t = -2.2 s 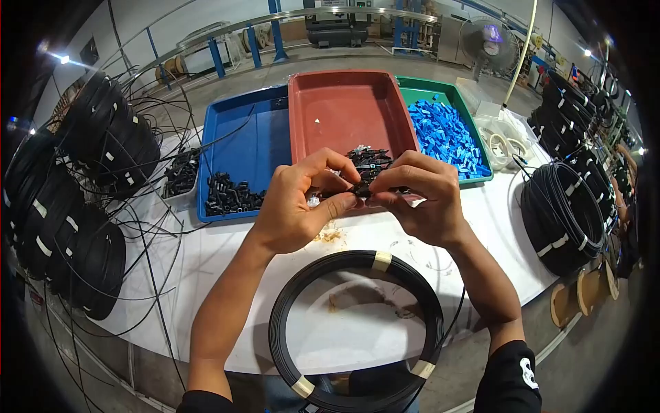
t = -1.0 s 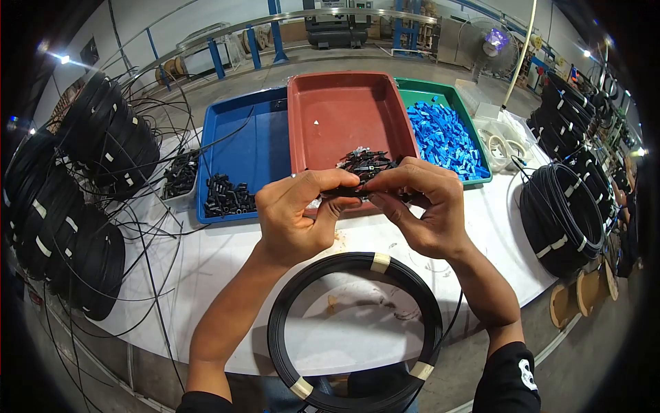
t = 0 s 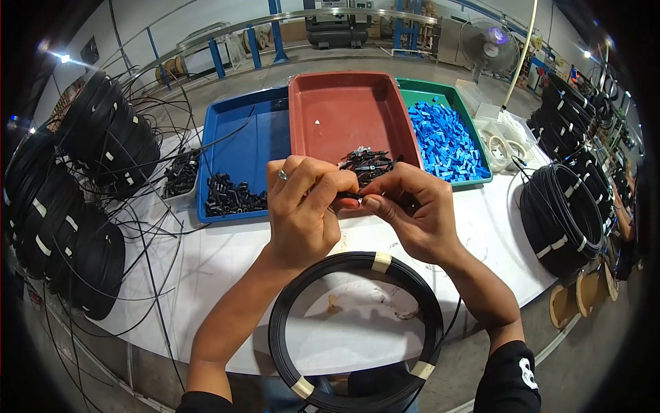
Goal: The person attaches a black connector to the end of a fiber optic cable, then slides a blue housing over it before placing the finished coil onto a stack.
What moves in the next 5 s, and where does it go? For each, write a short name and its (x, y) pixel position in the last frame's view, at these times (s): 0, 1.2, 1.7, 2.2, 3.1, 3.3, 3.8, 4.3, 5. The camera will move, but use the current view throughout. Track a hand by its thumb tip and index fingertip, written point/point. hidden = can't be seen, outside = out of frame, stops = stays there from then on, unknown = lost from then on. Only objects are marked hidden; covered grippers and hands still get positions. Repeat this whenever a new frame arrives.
black fiber connector: (352, 195) (346, 198) (341, 200) (358, 219) (350, 207) (349, 209) (354, 218) (350, 232) (354, 225)
left hand: (334, 190)/(346, 186) (329, 197)/(340, 193) (343, 201)/(351, 191) (344, 216)/(357, 203) (344, 216)/(347, 192) (350, 231)/(340, 180) (337, 218)/(342, 191) (339, 240)/(322, 264) (347, 239)/(338, 252)
right hand: (366, 203)/(370, 193) (371, 203)/(371, 196) (379, 203)/(370, 199) (387, 210)/(379, 213) (383, 201)/(380, 203) (380, 205)/(377, 207) (372, 233)/(381, 228) (369, 241)/(374, 237) (373, 218)/(366, 213)

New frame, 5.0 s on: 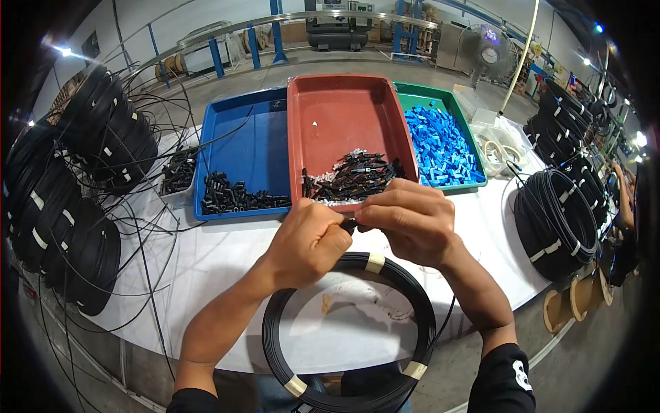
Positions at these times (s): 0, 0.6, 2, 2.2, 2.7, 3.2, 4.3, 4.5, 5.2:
black fiber connector: (349, 224) (344, 226) (351, 235) (359, 235) (351, 231) (348, 225) (353, 234) (347, 223) (349, 214)
left hand: (342, 237)/(333, 251) (331, 242)/(327, 241) (348, 253)/(346, 244) (349, 250)/(331, 244) (352, 241)/(333, 257) (339, 240)/(323, 252) (342, 250)/(335, 243) (337, 239)/(333, 233) (335, 209)/(341, 214)
right hand: (368, 217)/(360, 212) (367, 223)/(361, 220) (369, 229)/(365, 223) (367, 241)/(364, 226) (370, 226)/(366, 220) (363, 219)/(357, 209) (370, 239)/(365, 225) (366, 225)/(361, 214) (373, 216)/(355, 206)

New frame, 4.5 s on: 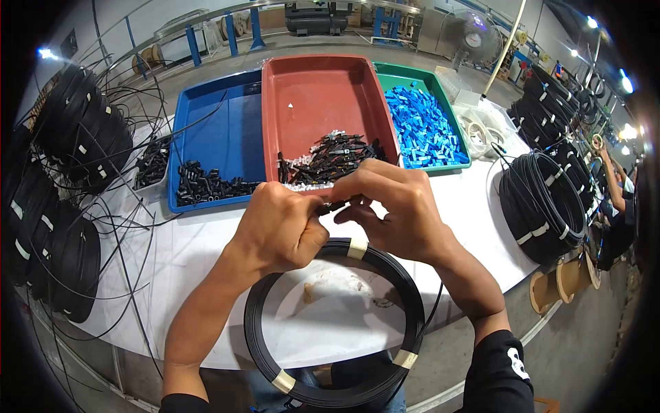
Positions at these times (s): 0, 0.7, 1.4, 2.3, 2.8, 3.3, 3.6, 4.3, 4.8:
black fiber connector: (325, 209) (327, 198) (364, 153) (359, 159) (341, 159) (335, 166) (332, 174) (327, 179) (318, 214)
small white connector clip: hidden hidden hidden hidden (304, 151) (319, 162) (318, 171) (318, 176) hidden
left hand: (315, 226)/(310, 219) (311, 193)/(319, 199) (284, 165)/(288, 167) (305, 154)/(304, 152) (294, 160)/(303, 146) (308, 171)/(316, 154) (307, 178)/(301, 157) (300, 170)/(309, 128) (296, 210)/(336, 170)
right hand: (346, 210)/(340, 198) (353, 199)/(334, 189) (381, 159)/(366, 149) (373, 164)/(359, 155) (361, 167)/(350, 153) (364, 173)/(347, 161) (376, 180)/(348, 168) (362, 184)/(339, 171) (340, 228)/(322, 217)

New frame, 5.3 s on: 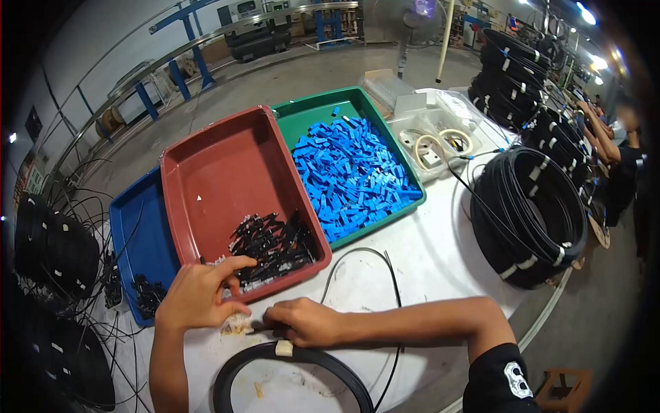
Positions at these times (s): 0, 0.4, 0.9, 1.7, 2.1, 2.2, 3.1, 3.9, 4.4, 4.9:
black fiber connector: (262, 325) (269, 313) (256, 340) (204, 348) (193, 345) (193, 349) (202, 343) (204, 347) (210, 358) (211, 381)
blue connector housing: hidden hidden hidden (145, 333) (164, 323) (167, 328) (166, 352) (180, 358) (200, 365) (203, 388)
left hand: (249, 313)/(251, 269) (319, 171)/(322, 157) (330, 152)/(333, 144) (153, 323)/(146, 312) (182, 315)/(173, 306) (185, 320)/(177, 311) (184, 338)/(148, 315) (194, 344)/(153, 310) (220, 370)/(195, 346) (231, 374)/(212, 369)
right hand: (283, 333)/(272, 324) (279, 336)/(271, 325) (280, 337)/(272, 327) (235, 338)/(216, 336) (220, 335)/(204, 332) (220, 339)/(206, 338) (225, 336)/(221, 331) (231, 339)/(229, 345) (241, 346)/(226, 349) (256, 359)/(236, 367)

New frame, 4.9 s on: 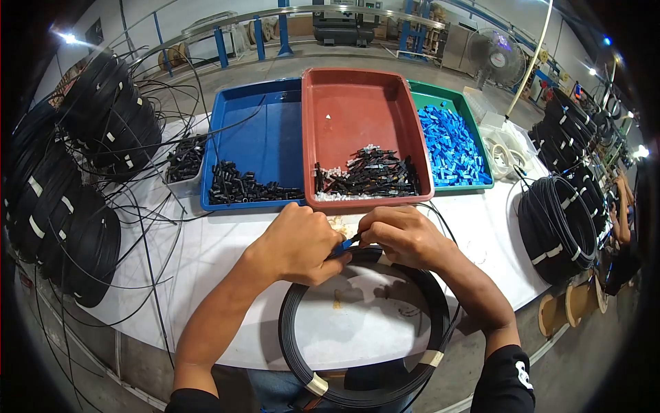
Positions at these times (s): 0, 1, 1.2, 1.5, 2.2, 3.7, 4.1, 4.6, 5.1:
black cable coil with beige tape: (364, 326) (364, 326) (364, 326) (365, 320) (356, 331) (354, 314) (360, 319) (368, 339) (576, 239)
black fiber connector: (356, 239) (314, 249) (283, 273) (270, 304) (290, 251) (205, 312) (198, 309) (236, 338) hidden
blue connector housing: (344, 245) (300, 257) (272, 282) (259, 314) (275, 254) (193, 318) (188, 315) (224, 344) hidden
left hand: (342, 258)/(316, 253) (310, 258)/(290, 258) (283, 276)/(269, 277) (267, 300)/(254, 298) outside/(230, 408) (285, 342)/(253, 314) (289, 346)/(260, 317) (295, 362)/(264, 327) (571, 198)/(595, 116)
right hand: (380, 243)/(370, 239) (403, 286)/(399, 232) (403, 398)/(398, 358) (392, 401)/(359, 388) outside/(340, 390) (393, 281)/(392, 249) (393, 283)/(392, 253) (433, 308)/(440, 276) (619, 232)/(637, 212)

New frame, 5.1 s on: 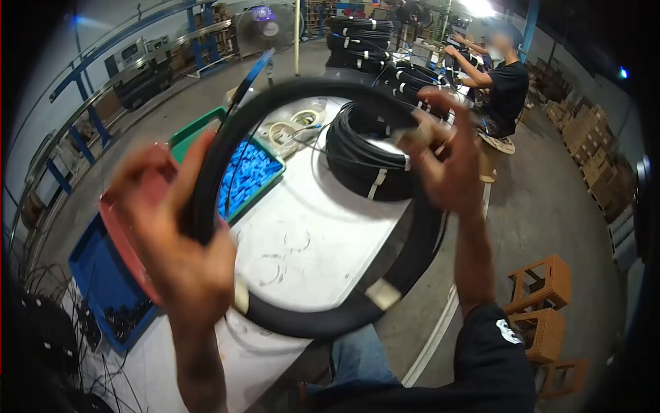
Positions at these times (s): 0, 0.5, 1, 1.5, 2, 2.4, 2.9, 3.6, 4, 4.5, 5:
black cable coil with beige tape: (320, 209) (393, 125) (393, 126) (389, 118) stops
black cable coil with white tape: hidden hidden hidden hidden hidden hidden hidden hidden hidden (256, 373) (274, 364)
left hand: (218, 232)/(168, 148) (358, 100)/(367, 76) (366, 105)/(371, 86) (343, 83)/(336, 87) (167, 313)/(172, 305) unknown
right hand: (407, 138)/(424, 95) (435, 113)/(439, 97) (430, 119)/(442, 111) (483, 142)/(486, 147) (294, 256)/(287, 255) unknown

